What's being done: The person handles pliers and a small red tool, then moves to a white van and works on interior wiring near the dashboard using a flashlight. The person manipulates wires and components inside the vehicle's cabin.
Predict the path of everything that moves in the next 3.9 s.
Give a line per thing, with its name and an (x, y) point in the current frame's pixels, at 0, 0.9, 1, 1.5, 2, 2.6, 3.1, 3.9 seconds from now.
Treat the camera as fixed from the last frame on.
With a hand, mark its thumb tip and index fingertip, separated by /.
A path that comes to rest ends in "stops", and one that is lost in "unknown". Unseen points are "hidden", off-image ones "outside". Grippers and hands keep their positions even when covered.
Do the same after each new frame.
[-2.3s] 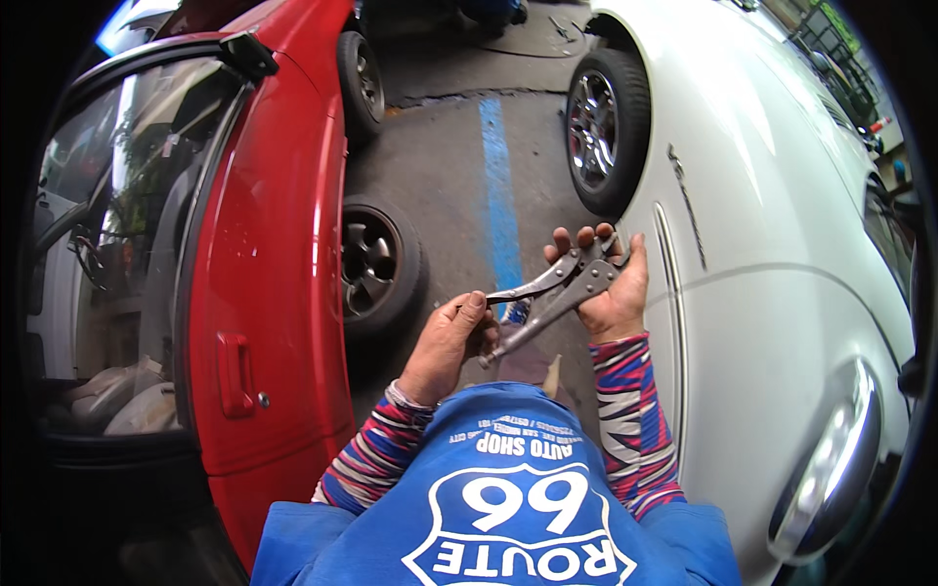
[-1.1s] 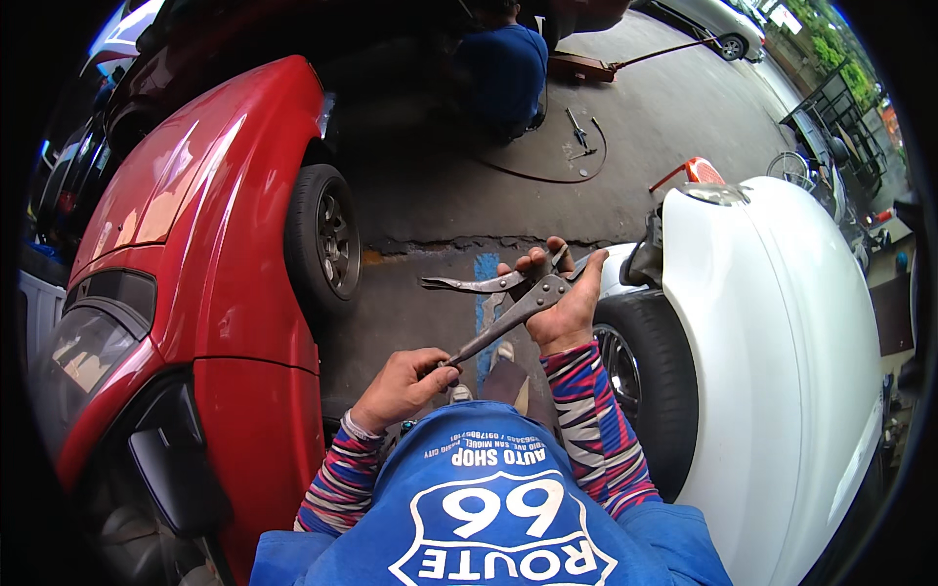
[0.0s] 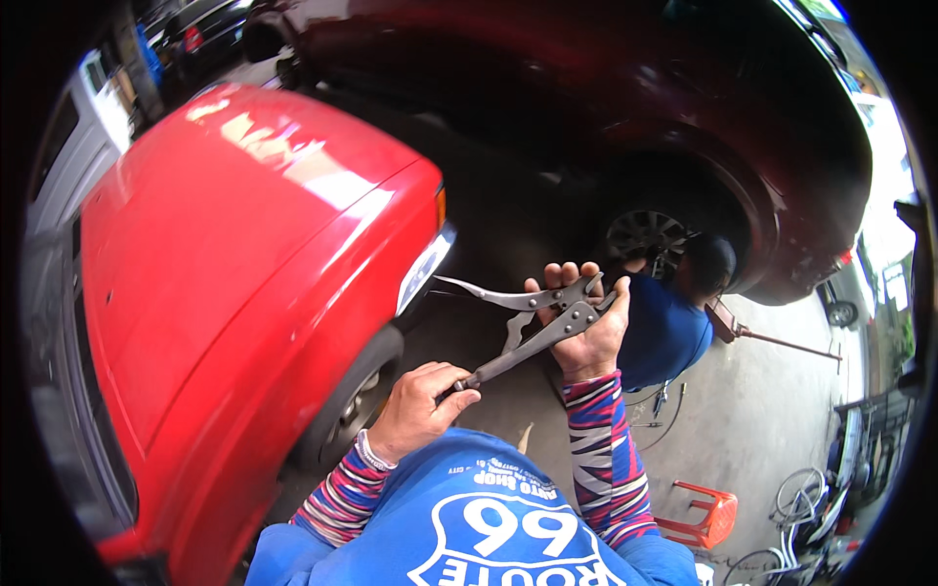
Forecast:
metal locking pliers: (545, 316) (594, 162) (590, 157) (594, 173) (592, 160) (494, 59) (389, 30) (317, 33)
left hand: (480, 395)/(470, 381) (514, 84)/(517, 99) (520, 72)/(522, 86) (518, 71)/(514, 81) (517, 64)/(512, 71) (479, 58)/(484, 70) (398, 49)/(404, 53) (317, 43)/(328, 44)
right hand: (626, 280)/(591, 266) (631, 167)/(608, 159) (629, 167)/(609, 156) (623, 187)/(607, 190) (628, 178)/(613, 168) (519, 55)/(495, 53) (398, 9)/(380, 19) (321, 22)/(316, 28)

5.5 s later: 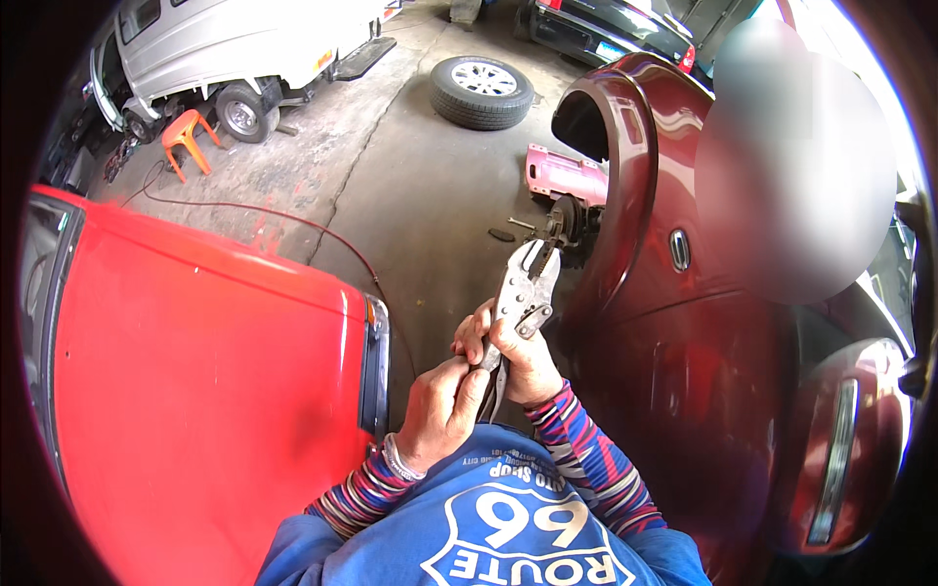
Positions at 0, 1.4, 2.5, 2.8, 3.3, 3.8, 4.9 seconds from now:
metal locking pliers: (516, 305) (422, 34) outside outside outside outside outside
left hand: (482, 372)/(477, 379) (419, 42)/(430, 57) outside outside outside outside outside
right hand: (500, 334)/(483, 329) (431, 25)/(421, 23) outside outside outside outside outside

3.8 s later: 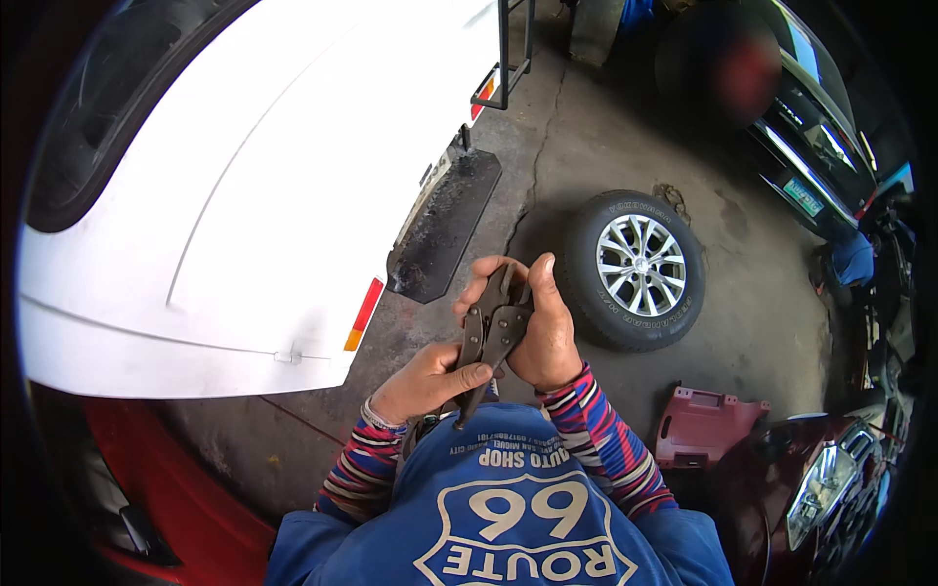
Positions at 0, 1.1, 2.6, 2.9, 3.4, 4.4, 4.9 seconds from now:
metal locking pliers: (490, 331) (598, 42) outside outside outside outside outside
left hand: (492, 367)/(491, 371) (565, 46)/(578, 61) outside outside outside outside outside
right hand: (556, 251)/(482, 266) (636, 33)/(614, 35) outside outside outside outside outside

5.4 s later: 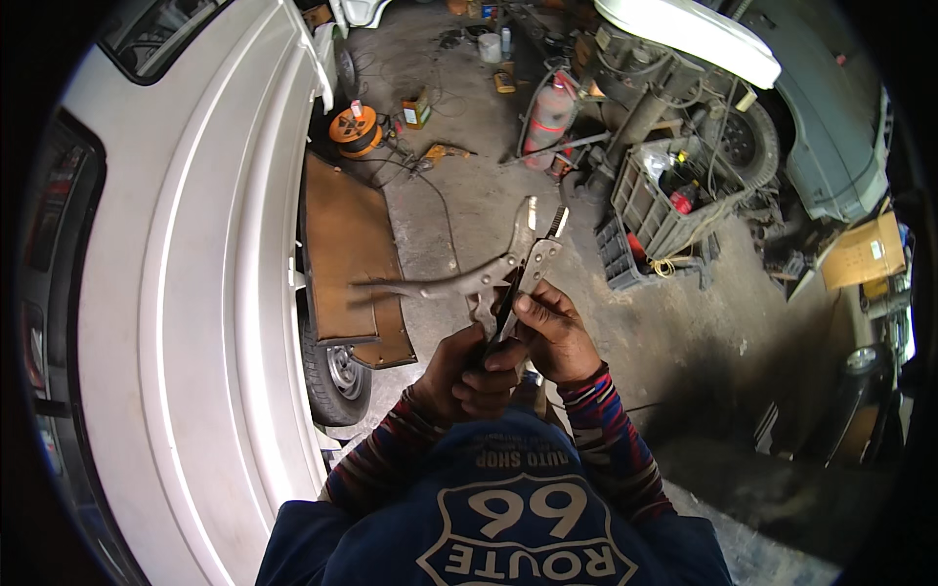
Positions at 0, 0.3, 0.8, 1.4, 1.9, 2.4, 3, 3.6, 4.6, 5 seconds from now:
metal locking pliers: (510, 272) (526, 211) (620, 151) (638, 144) (623, 142) (672, 161) (714, 162) (672, 128) (657, 128) (624, 115)
left hand: (494, 316)/(488, 365) (495, 250)/(537, 280) (591, 211)/(596, 218) (624, 206)/(615, 201) (597, 182)/(608, 217) (667, 211)/(650, 215) (703, 208)/(691, 198) (656, 165)/(667, 197) (598, 136)/(624, 172) (573, 127)/(600, 162)
right hand: (521, 297)/(499, 269) (534, 242)/(513, 207) (628, 176)/(609, 145) (642, 171)/(627, 141) (641, 167)/(628, 150) (659, 175)/(649, 145) (699, 166)/(689, 132) (677, 155)/(671, 140) (692, 154)/(665, 131) (652, 138)/(634, 127)

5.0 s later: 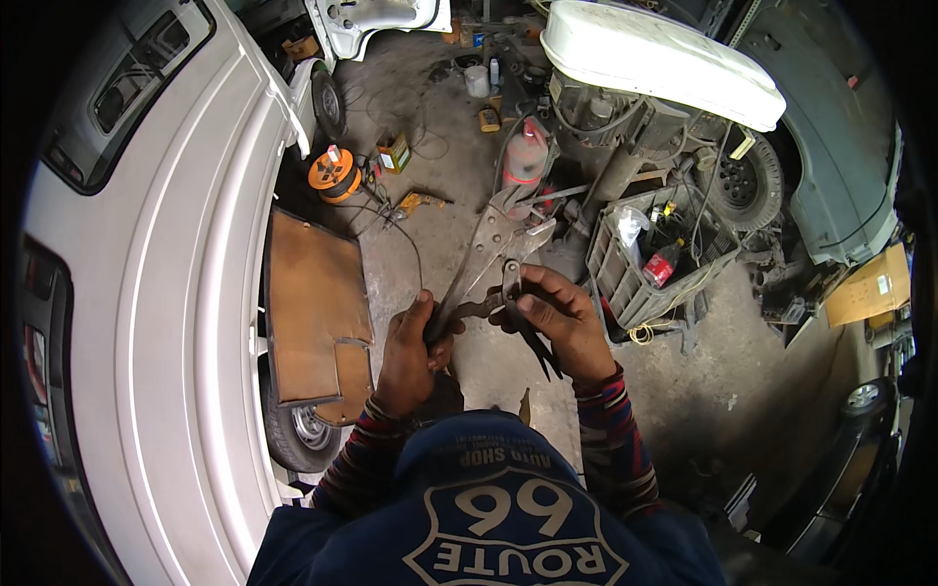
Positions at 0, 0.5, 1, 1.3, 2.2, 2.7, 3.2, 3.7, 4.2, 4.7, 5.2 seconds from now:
metal locking pliers: (495, 258) (406, 236) (402, 156) (403, 107) (385, 52) (390, 33) (392, 13) (346, 19) (318, 32) (354, 69) (394, 137)
left hand: (418, 288)/(457, 326) (361, 196)/(368, 226) (353, 123)/(362, 146) (367, 83)/(366, 86) (355, 26)/(360, 35) (373, 15)/(376, 20) outside/(385, 2) (344, 3)/(346, 9) (324, 12)/(324, 17) (352, 43)/(360, 47) (397, 111)/(403, 116)
right hand: (523, 299)/(512, 270) (380, 220)/(381, 186) (385, 138)/(397, 120) (394, 78)/(401, 71) (379, 33)/(382, 29) (387, 15)/(387, 12) outside outside/(340, 9) (314, 11)/(312, 17) (347, 45)/(352, 54) (393, 121)/(389, 124)

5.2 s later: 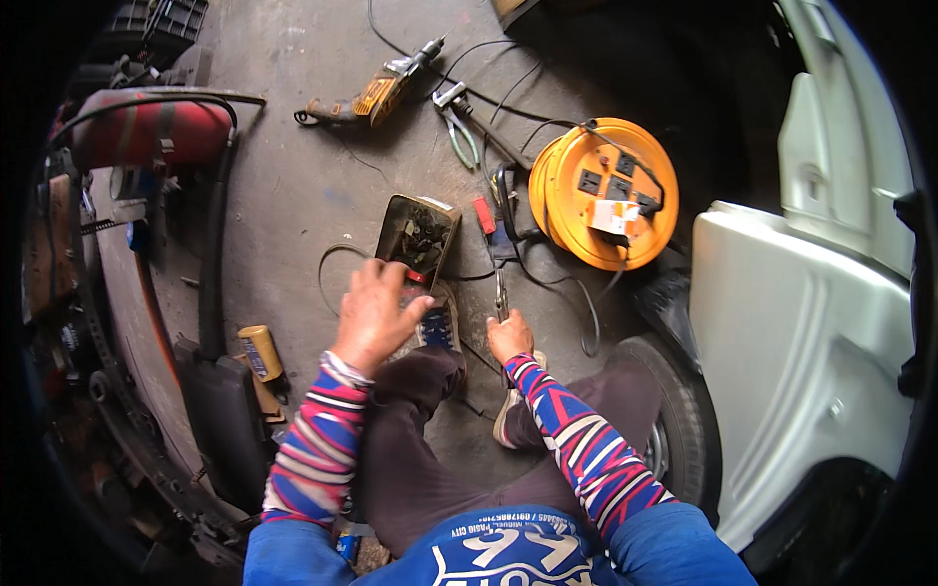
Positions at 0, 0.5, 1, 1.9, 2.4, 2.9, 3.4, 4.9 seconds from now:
metal locking pliers: (500, 297) (495, 314) (506, 324) stops
yellow open-top tin can: (416, 239) (400, 247) (383, 238) stops
red plastic drill bit case: (484, 215) (484, 215) (473, 208) (494, 314) (524, 317) (510, 299) (528, 286) (539, 299)
red plastic case cap: hidden hidden hidden hidden hidden (457, 323) (492, 326) (487, 334)
left hand: (428, 300)/(405, 271) (368, 239)/(364, 237) (342, 234)/(330, 218) (480, 296)/(459, 285) (511, 254)/(505, 254) (440, 270)/(462, 272) (495, 268)/(510, 264) (500, 277)/(503, 266)
right hand: (486, 318)/(504, 317) (484, 273)/(499, 259) (470, 217)/(487, 213) (497, 298)/(460, 288) (512, 289)/(485, 284) (485, 312)/(484, 296) (517, 298)/(542, 228) (524, 281)/(506, 272)

